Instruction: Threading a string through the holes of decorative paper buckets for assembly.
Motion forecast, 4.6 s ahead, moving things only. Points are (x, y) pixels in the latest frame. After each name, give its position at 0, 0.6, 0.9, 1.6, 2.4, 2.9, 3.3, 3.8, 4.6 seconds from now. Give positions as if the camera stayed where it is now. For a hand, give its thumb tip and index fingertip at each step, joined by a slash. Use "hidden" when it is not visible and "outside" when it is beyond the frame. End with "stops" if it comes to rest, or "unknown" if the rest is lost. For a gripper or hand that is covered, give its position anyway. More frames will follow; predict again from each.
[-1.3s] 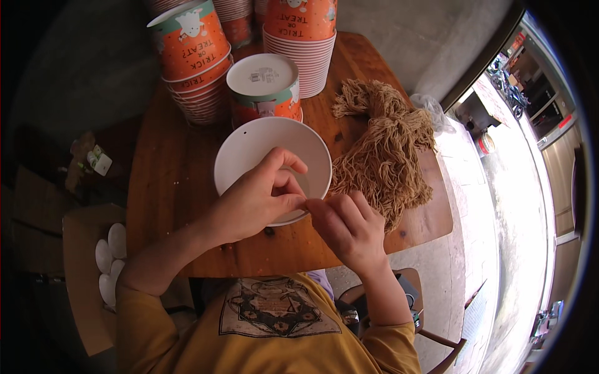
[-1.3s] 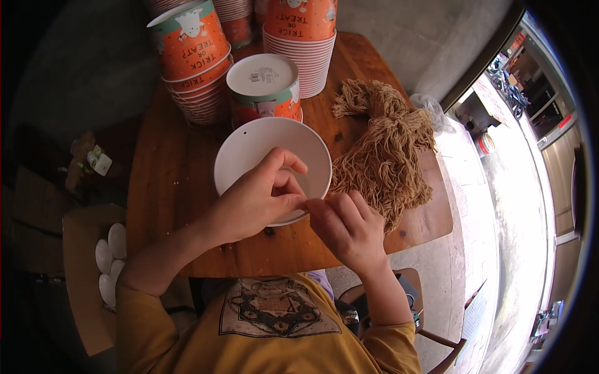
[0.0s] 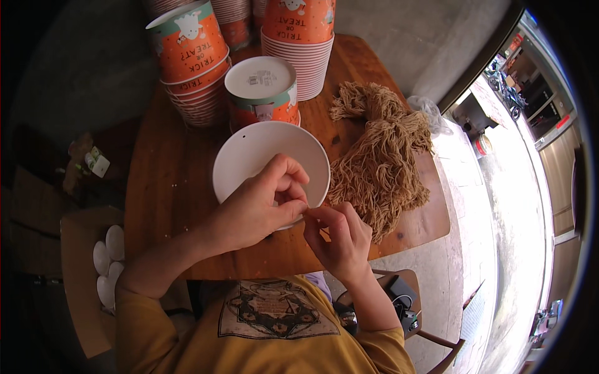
piece of tan string: (307, 210) (309, 210) (310, 211) (313, 218) (309, 219) (306, 220) (316, 216) (258, 195) (255, 187)
left hand: (302, 206)/(299, 183) (302, 215)/(308, 188) (299, 215)/(307, 194) (298, 213)/(300, 209) (295, 211)/(295, 207) (293, 207)/(296, 205) (276, 228)/(282, 215) (246, 213)/(241, 212) (249, 195)/(244, 195)
right hand: (309, 218)/(314, 211) (313, 215)/(318, 209) (316, 212)/(322, 209) (320, 223)/(328, 216) (312, 226)/(322, 222) (305, 235)/(314, 233) (336, 225)/(339, 220) (273, 183)/(276, 177) (271, 181)/(269, 172)

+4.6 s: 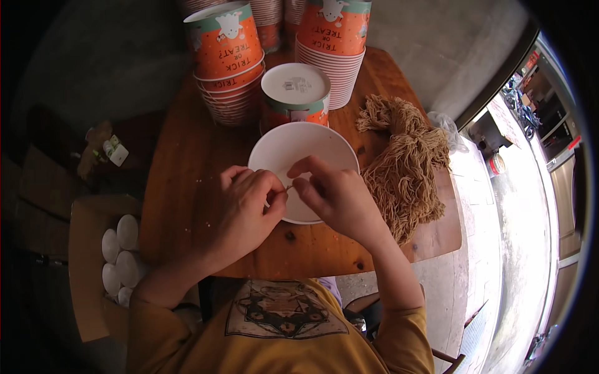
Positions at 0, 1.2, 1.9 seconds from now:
left hand: (281, 195)/(277, 196) (278, 205)/(271, 200) (266, 195)/(262, 191)
right hand: (304, 185)/(303, 176) (317, 188)/(314, 182) (297, 176)/(302, 177)

